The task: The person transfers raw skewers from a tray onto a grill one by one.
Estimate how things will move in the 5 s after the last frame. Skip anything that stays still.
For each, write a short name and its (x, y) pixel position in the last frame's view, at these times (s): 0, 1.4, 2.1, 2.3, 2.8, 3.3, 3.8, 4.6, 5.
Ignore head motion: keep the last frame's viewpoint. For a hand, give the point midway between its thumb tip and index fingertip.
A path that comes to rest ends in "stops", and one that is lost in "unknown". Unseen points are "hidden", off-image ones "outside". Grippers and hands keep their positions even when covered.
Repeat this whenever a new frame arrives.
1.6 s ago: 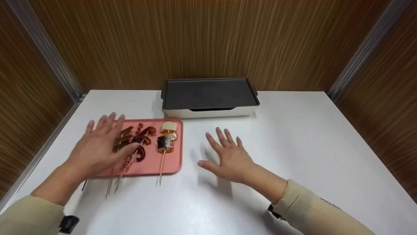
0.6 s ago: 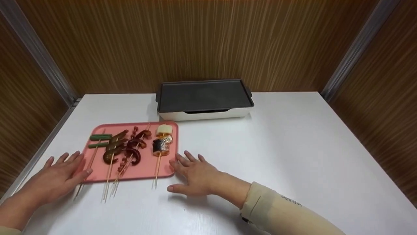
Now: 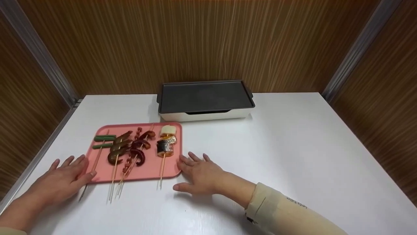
fish and tofu skewer: (166, 143) (160, 144) (158, 145) stops
dark red octopus tentacle skewer: (141, 145) (135, 147) stops
green pepper skewer: (104, 142) (98, 143) (96, 143) stops
right hand: (180, 171) (177, 169) (175, 167) (174, 167) (173, 167) (172, 166) (173, 164) (167, 168) (163, 169)

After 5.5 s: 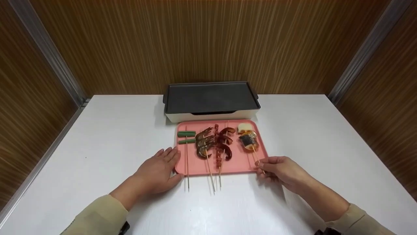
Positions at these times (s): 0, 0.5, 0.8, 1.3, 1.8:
fish and tofu skewer: (248, 139) (253, 140) (257, 134) (262, 106) (255, 87)
right hand: (259, 164) (266, 165) (272, 163) (277, 135) (266, 112)

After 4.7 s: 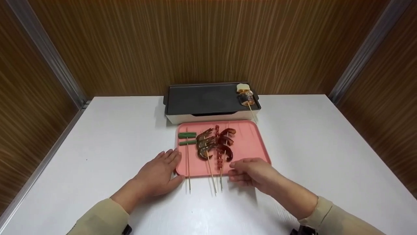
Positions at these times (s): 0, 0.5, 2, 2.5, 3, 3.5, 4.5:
dark red octopus tentacle skewer: (225, 142) (226, 143) (232, 143) (236, 138) (237, 129) (238, 110) hidden
right hand: (234, 165) (227, 167) (239, 166) (245, 165) (249, 158) (251, 137) unknown

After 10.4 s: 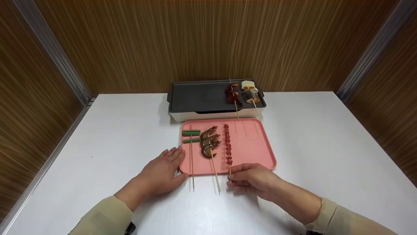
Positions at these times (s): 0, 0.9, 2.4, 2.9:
thin red meat skewer: (228, 145) (230, 142) (225, 106) hidden
right hand: (232, 174) (240, 170) (230, 129) unknown

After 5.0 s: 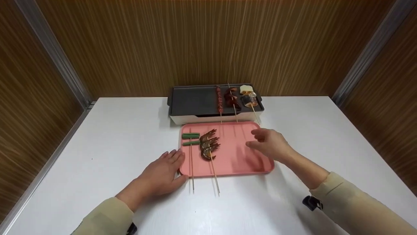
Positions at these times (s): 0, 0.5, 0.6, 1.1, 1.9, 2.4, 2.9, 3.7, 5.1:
green pepper skewer: (191, 140) (191, 140) (191, 140) (191, 140) (191, 140) (191, 139) (191, 132) (183, 92) (181, 95)
left hand: (189, 162) (188, 159) (187, 158) (179, 159) (194, 168) (194, 173) (193, 170) (186, 133) (184, 120)
right hand: (252, 136) (258, 150) (259, 152) (261, 155) stops

